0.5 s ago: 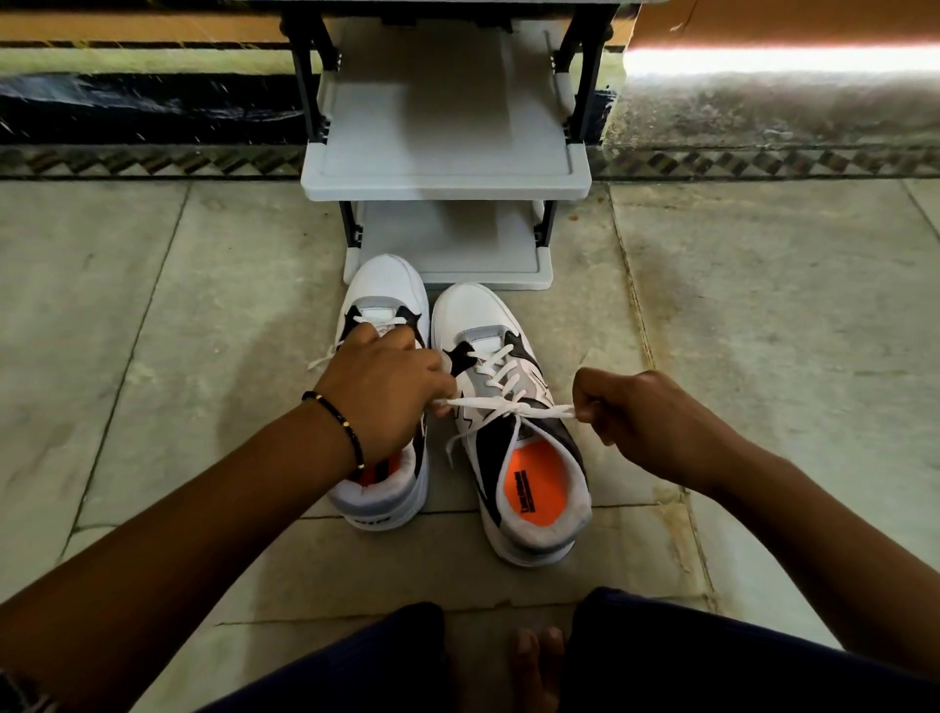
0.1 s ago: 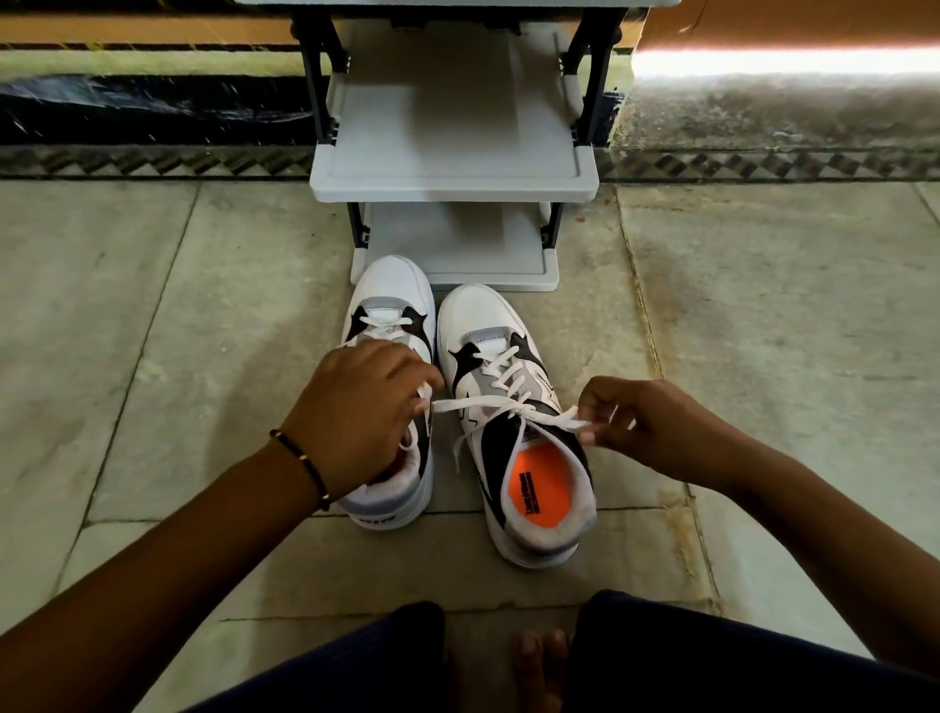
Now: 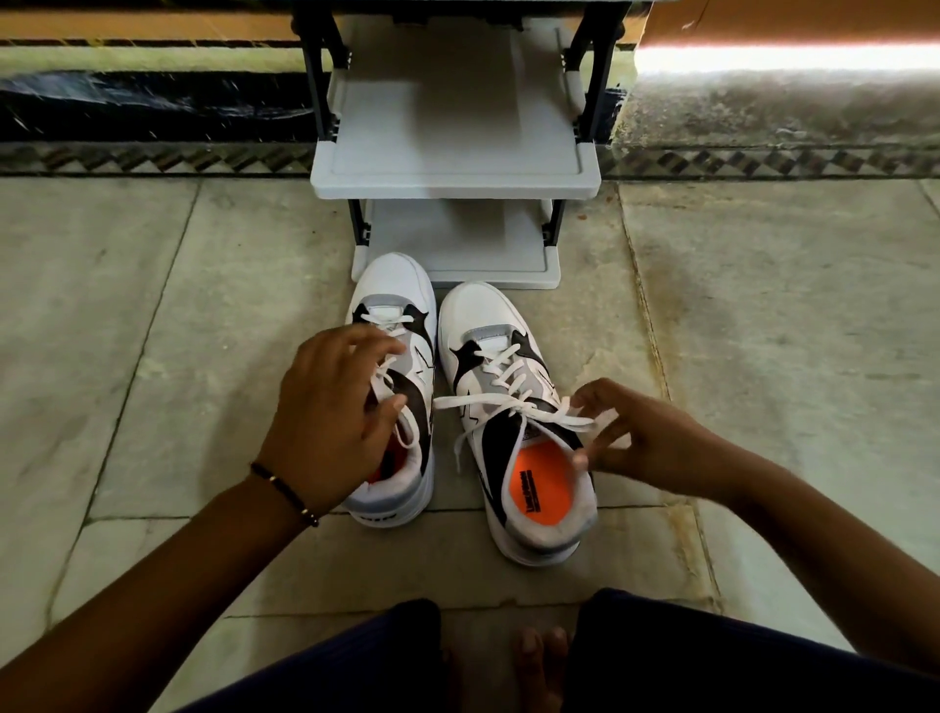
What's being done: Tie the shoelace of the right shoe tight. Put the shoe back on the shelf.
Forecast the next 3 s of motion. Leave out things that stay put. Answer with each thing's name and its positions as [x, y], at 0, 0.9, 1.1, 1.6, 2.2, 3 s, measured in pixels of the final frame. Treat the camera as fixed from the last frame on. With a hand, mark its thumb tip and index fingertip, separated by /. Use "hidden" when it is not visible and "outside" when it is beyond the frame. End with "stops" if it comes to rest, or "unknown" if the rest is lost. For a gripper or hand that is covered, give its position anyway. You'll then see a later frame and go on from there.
white and black sneaker with orange insole: [392, 390] [408, 421] [407, 396] [418, 355] outside outside
white and black sneaker with orange insole: [517, 420] [510, 421] [512, 409] [525, 359] [702, 96] outside
left hand: [399, 398]/[401, 350] [390, 487]/[414, 451] [385, 462]/[408, 408] [394, 400]/[419, 357] outside outside
right hand: [568, 458]/[565, 411] [526, 449]/[511, 413] [528, 438]/[512, 413] [544, 386]/[529, 364] [934, 140]/[695, 139] outside

